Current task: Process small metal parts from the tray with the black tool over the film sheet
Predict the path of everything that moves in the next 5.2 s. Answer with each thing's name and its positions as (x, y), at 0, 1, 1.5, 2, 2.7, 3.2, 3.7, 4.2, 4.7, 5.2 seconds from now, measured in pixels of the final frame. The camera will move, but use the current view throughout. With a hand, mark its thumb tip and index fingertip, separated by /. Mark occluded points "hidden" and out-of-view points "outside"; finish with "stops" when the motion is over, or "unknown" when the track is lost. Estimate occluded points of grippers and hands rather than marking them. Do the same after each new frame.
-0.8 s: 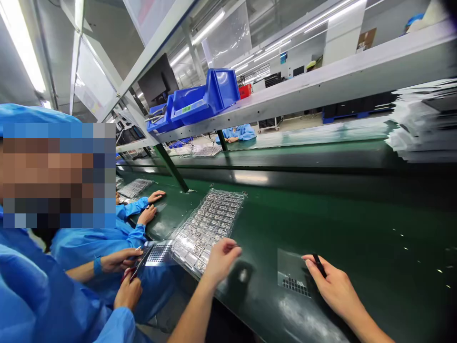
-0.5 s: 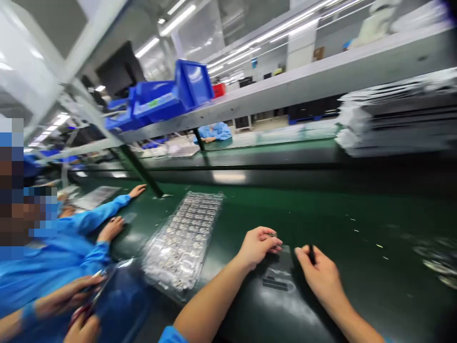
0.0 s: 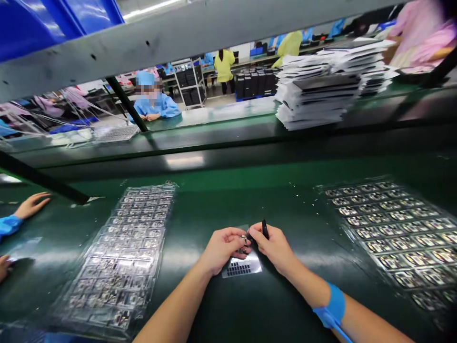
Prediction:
black tweezers: (265, 230) (262, 233) (264, 231) (250, 255) (250, 257) (259, 242) (266, 236) stops
small metal part: (243, 239) (244, 246) (235, 244) (230, 241) (230, 243) (231, 244) (237, 251) stops
left hand: (249, 239)/(247, 236) (252, 246)/(251, 247) (239, 232)/(237, 237) (235, 231)/(234, 236) (235, 232)/(235, 236) (237, 232)/(237, 238) (242, 235)/(243, 244) (243, 237)/(243, 247) stops
right hand: (250, 230)/(251, 238) (247, 236)/(248, 239) (256, 230)/(254, 244) (240, 260)/(238, 260) (239, 259)/(238, 263) (245, 242)/(249, 247) (251, 235)/(253, 240) stops

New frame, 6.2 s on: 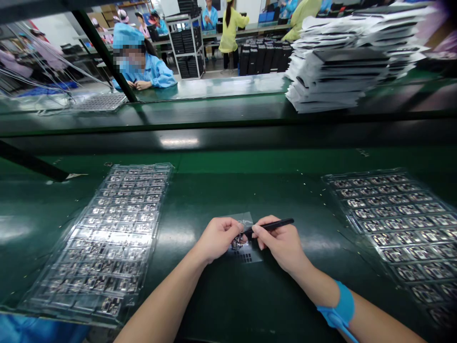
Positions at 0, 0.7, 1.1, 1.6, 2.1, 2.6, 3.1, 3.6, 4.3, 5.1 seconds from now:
black tweezers: (269, 226) (270, 231) (263, 246) (267, 227) (270, 222) (269, 226) (268, 227) (269, 229) (269, 224) (263, 234)
small metal part: (238, 241) (238, 240) (237, 239) (241, 234) (246, 236) (247, 242) (246, 246) (247, 248) (246, 240) (245, 243)
left hand: (246, 225)/(245, 236) (246, 225)/(244, 236) (246, 222)/(242, 235) (245, 221)/(247, 228) (254, 238)/(256, 234) (255, 238)/(254, 243) (256, 240)/(254, 247) (257, 243)/(255, 249) (253, 230)/(253, 231) (251, 226)/(250, 234)
right hand: (253, 226)/(255, 231) (254, 229)/(253, 233) (252, 239)/(246, 239) (260, 223)/(256, 232) (252, 223)/(254, 230) (252, 227)/(253, 235) (252, 228)/(253, 236) (252, 229)/(253, 238) (261, 222)/(260, 235) (252, 234)/(254, 244)

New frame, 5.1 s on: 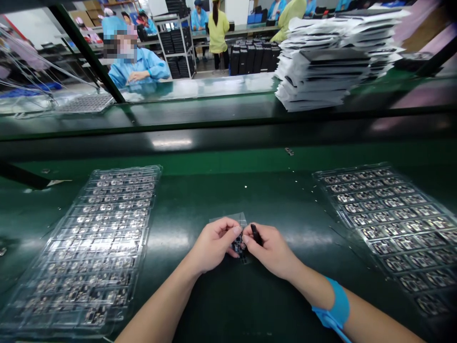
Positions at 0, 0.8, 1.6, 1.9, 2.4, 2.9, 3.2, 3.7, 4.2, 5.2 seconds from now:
black tweezers: (256, 235) (259, 232) (259, 232) (262, 230) (262, 219) (260, 226) stops
small metal part: (239, 244) (242, 243) (243, 241) (246, 248) (231, 225) (192, 158) stops
small metal part: hidden hidden hidden hidden hidden hidden hidden (53, 339) outside (168, 258)
left hand: (244, 228)/(243, 236) (242, 230)/(244, 237) (245, 230)/(244, 231) (249, 236)/(248, 238) (236, 220)/(235, 218) (208, 172)/(204, 172) (203, 243)/(201, 230) (66, 327)/(68, 312) (44, 335)/(51, 323) (164, 253)/(160, 241)
right hand: (245, 236)/(248, 246) (249, 235)/(251, 245) (249, 233)/(250, 242) (248, 230)/(252, 245) (253, 218)/(249, 227) (251, 223)/(246, 232) (250, 222)/(244, 230) (247, 228)/(246, 235) (246, 230)/(245, 236) (248, 225)/(242, 227)

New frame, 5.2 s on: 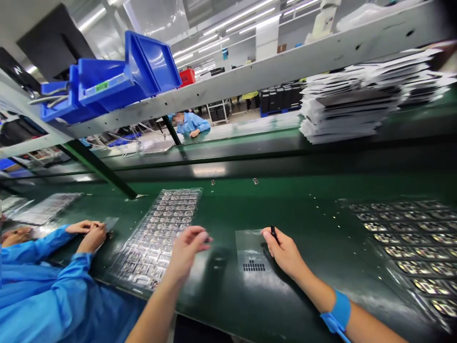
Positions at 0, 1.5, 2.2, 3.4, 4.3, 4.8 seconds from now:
black tweezers: (274, 235) (276, 230) (275, 231) (266, 246) (265, 249) (276, 238)
small metal part: (208, 239) (259, 244) (259, 245) (245, 236) (245, 239) (249, 246)
left hand: (206, 235)/(203, 231) (265, 240)/(266, 242) (266, 243)/(267, 244) (248, 226)/(247, 232) (247, 229)/(248, 232) (255, 236)/(256, 244)
right hand: (264, 232)/(261, 236) (262, 231)/(266, 237) (261, 232)/(264, 237) (256, 248)/(255, 251) (255, 251)/(254, 255) (264, 240)/(265, 243)

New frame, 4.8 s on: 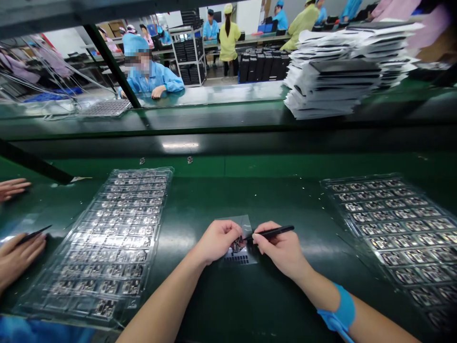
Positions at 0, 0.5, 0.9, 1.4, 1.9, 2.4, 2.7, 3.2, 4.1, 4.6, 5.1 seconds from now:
black tweezers: (269, 232) (270, 231) (269, 231) (268, 231) (270, 230) (258, 232) (259, 230) (270, 236) (263, 237) (266, 227) (263, 228)
small metal part: (237, 244) (241, 243) (241, 243) (241, 244) (241, 244) (245, 251) (259, 279) (259, 249) (264, 263) (245, 231) (213, 194)
left hand: (243, 230)/(244, 240) (244, 231)/(244, 240) (244, 231)/(245, 242) (245, 232)/(246, 242) (245, 231)/(246, 242) (249, 231)/(246, 240) (254, 243)/(250, 240) (252, 231)/(250, 228) (256, 237)/(259, 232) (237, 205)/(231, 202) (223, 225)/(218, 217)
right hand: (255, 235)/(255, 238) (255, 231)/(255, 236) (255, 233)/(255, 236) (255, 232)/(254, 236) (258, 228)/(257, 234) (245, 233)/(249, 242) (246, 233)/(251, 240) (258, 231)/(256, 241) (251, 231)/(249, 243) (254, 221)/(251, 231) (254, 223)/(254, 234)

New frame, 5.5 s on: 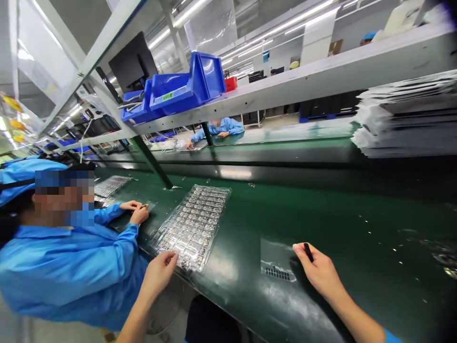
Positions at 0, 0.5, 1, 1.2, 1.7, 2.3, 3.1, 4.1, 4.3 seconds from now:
black tweezers: (308, 252) (303, 249) (303, 248) (307, 246) (312, 246) (312, 247) (307, 247) (298, 249) (301, 248)
small metal part: (179, 260) (185, 259) (214, 240) (273, 239) (288, 245) (288, 254) (285, 258) (272, 241) (271, 242)
left hand: (179, 255)/(179, 258) (188, 258)/(183, 263) (214, 236)/(209, 233) (282, 234)/(276, 233) (295, 248)/(290, 247) (295, 249)/(294, 253) (296, 251)/(292, 255) (279, 231)/(276, 236) (280, 234)/(277, 238)
right hand: (296, 246)/(296, 255) (294, 241)/(296, 255) (293, 240)/(300, 255) (296, 238)/(297, 251) (295, 239)/(295, 247) (294, 242)/(295, 248) (289, 242)/(292, 250) (287, 245)/(283, 247) (287, 245)/(286, 247)

